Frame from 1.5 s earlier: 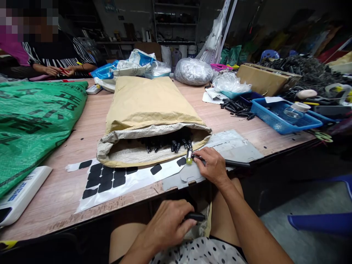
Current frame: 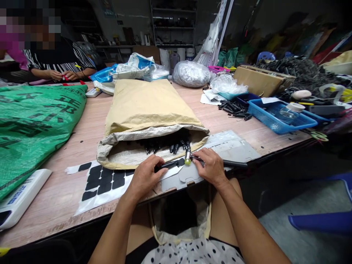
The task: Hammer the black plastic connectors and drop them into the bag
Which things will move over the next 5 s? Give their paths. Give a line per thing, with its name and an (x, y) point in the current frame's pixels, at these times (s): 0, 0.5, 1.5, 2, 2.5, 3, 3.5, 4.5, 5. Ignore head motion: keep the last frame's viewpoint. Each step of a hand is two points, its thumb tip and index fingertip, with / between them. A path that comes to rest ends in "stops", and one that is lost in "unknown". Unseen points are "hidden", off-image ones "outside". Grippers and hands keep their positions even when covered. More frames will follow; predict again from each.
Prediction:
small hammer with yellow tip and black handle: (213, 161) (203, 165) (212, 162) (212, 158) (212, 158) (212, 159) (212, 158) (205, 164) (192, 172)
black plastic connector: (167, 166) (166, 165) (166, 166) (167, 165) (187, 215) hidden hidden hidden hidden
left hand: (166, 169)/(165, 166) (166, 168)/(165, 165) (167, 169)/(165, 165) (167, 168)/(165, 165) (186, 220)/(187, 217) (176, 181)/(176, 187) (143, 149)/(138, 153) (164, 168)/(165, 165) (162, 169)/(162, 167)
right hand: (195, 159)/(193, 156) (190, 159)/(183, 154) (195, 155)/(190, 152) (196, 159)/(191, 156) (195, 159)/(192, 156) (196, 158)/(191, 156) (195, 159)/(192, 156) (190, 159)/(183, 156) (173, 164)/(167, 162)

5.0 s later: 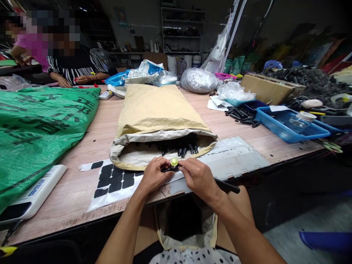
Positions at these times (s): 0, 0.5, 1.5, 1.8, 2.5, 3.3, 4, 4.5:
small hammer with yellow tip and black handle: (202, 176) (211, 174) (221, 165) (221, 166) (221, 165) (219, 168) (205, 173) (219, 170)
black plastic connector: (170, 169) (172, 167) (196, 213) hidden hidden hidden hidden hidden
left hand: (171, 171)/(171, 169) (172, 171)/(172, 167) (194, 217)/(195, 214) (190, 230)/(192, 226) (183, 151)/(179, 155) (174, 171)/(174, 168) stops
right hand: (183, 167)/(177, 165) (193, 163)/(187, 159) (203, 165)/(200, 162) (203, 165)/(200, 163) (203, 165)/(200, 162) (202, 165)/(196, 161) (188, 165)/(181, 162) (202, 161)/(196, 158)

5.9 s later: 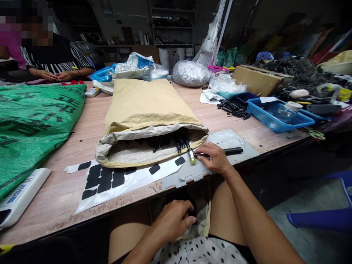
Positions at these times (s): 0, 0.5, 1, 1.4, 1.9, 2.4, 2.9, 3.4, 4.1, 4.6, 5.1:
small hammer with yellow tip and black handle: (215, 154) (214, 154) (214, 154) (214, 153) (195, 165) (198, 164) (209, 161) (209, 159) stops
black plastic connector: hidden hidden (166, 152) (166, 164) (165, 165) (167, 164) (167, 165) (167, 165) (188, 212) hidden hidden
left hand: (194, 221)/(196, 213) (162, 142)/(157, 141) (164, 156)/(164, 153) (168, 168)/(168, 163) (166, 168)/(168, 165) (166, 168)/(169, 164) (168, 168)/(167, 164) (167, 168)/(167, 164) (188, 217)/(189, 216) (187, 166)/(184, 171) (174, 151)/(172, 149)
right hand: (199, 156)/(195, 154) (199, 156)/(196, 153) (199, 156)/(196, 154) (199, 155)/(198, 155) (179, 162)/(171, 157) (181, 161)/(173, 157) (194, 161)/(188, 158) (196, 162)/(192, 160) stops

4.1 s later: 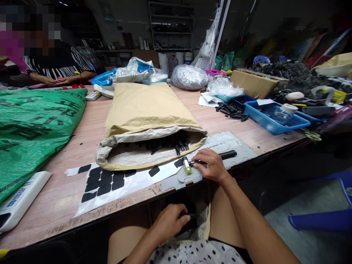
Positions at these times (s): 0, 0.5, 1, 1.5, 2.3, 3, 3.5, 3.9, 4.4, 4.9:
small hammer with yellow tip and black handle: (208, 161) (209, 161) (209, 160) (208, 160) (193, 166) (206, 160) stops
black plastic connector: hidden hidden (173, 149) (168, 167) (162, 168) (167, 167) (166, 167) (189, 223) hidden hidden
left hand: (188, 219)/(188, 219) (186, 167)/(184, 173) (173, 153)/(172, 151) (169, 170)/(168, 168) (167, 169)/(170, 168) (166, 170)/(168, 166) (166, 170)/(166, 167) (185, 230)/(190, 223) (193, 229)/(194, 222) (155, 151)/(151, 155)
right hand: (195, 163)/(193, 162) (195, 163)/(193, 162) (195, 164)/(194, 162) (194, 162)/(190, 160) (180, 165)/(170, 162) (191, 159)/(186, 156) (192, 161)/(190, 159) stops

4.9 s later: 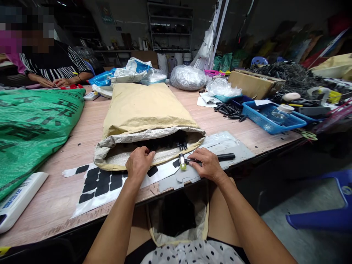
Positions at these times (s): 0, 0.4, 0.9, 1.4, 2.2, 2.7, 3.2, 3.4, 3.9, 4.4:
small hammer with yellow tip and black handle: (205, 160) (205, 159) (205, 160) (191, 168) (203, 161) stops
black plastic connector: hidden (163, 166) (166, 166) (160, 167) (164, 167) (165, 167) (170, 175) (188, 216) hidden hidden
left hand: (154, 151)/(150, 155) (164, 169)/(161, 166) (167, 169)/(166, 166) (163, 169)/(164, 168) (163, 170)/(163, 167) (163, 171)/(163, 167) (169, 176)/(169, 179) (186, 214)/(183, 218) (189, 224)/(191, 222) (173, 143)/(169, 142)
right hand: (191, 162)/(189, 159) (191, 161)/(189, 159) (192, 159)/(186, 156) (176, 164)/(169, 162) (188, 160)/(184, 158) stops

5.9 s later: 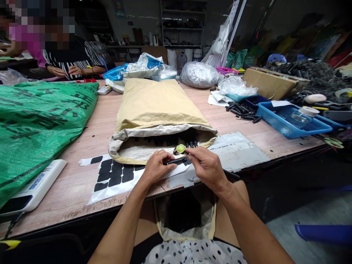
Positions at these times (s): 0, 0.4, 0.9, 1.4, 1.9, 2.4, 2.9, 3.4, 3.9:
small hammer with yellow tip and black handle: (205, 163) (206, 164) (213, 161) (215, 159) stops
black plastic connector: (175, 161) (176, 161) (174, 162) (174, 163) (201, 221) hidden hidden hidden hidden
black plastic connector: hidden hidden hidden hidden hidden hidden hidden (186, 142) (176, 162)
left hand: (175, 164)/(174, 161) (174, 164)/(174, 161) (173, 165)/(173, 161) (173, 167)/(172, 163) (197, 221)/(196, 220) (195, 234)/(197, 226) (194, 135)/(193, 133) (185, 142)/(185, 142) (176, 165)/(177, 161)
right hand: (189, 155)/(182, 151) (190, 157)/(183, 152) (199, 154)/(193, 151) (200, 156)/(196, 154) stops

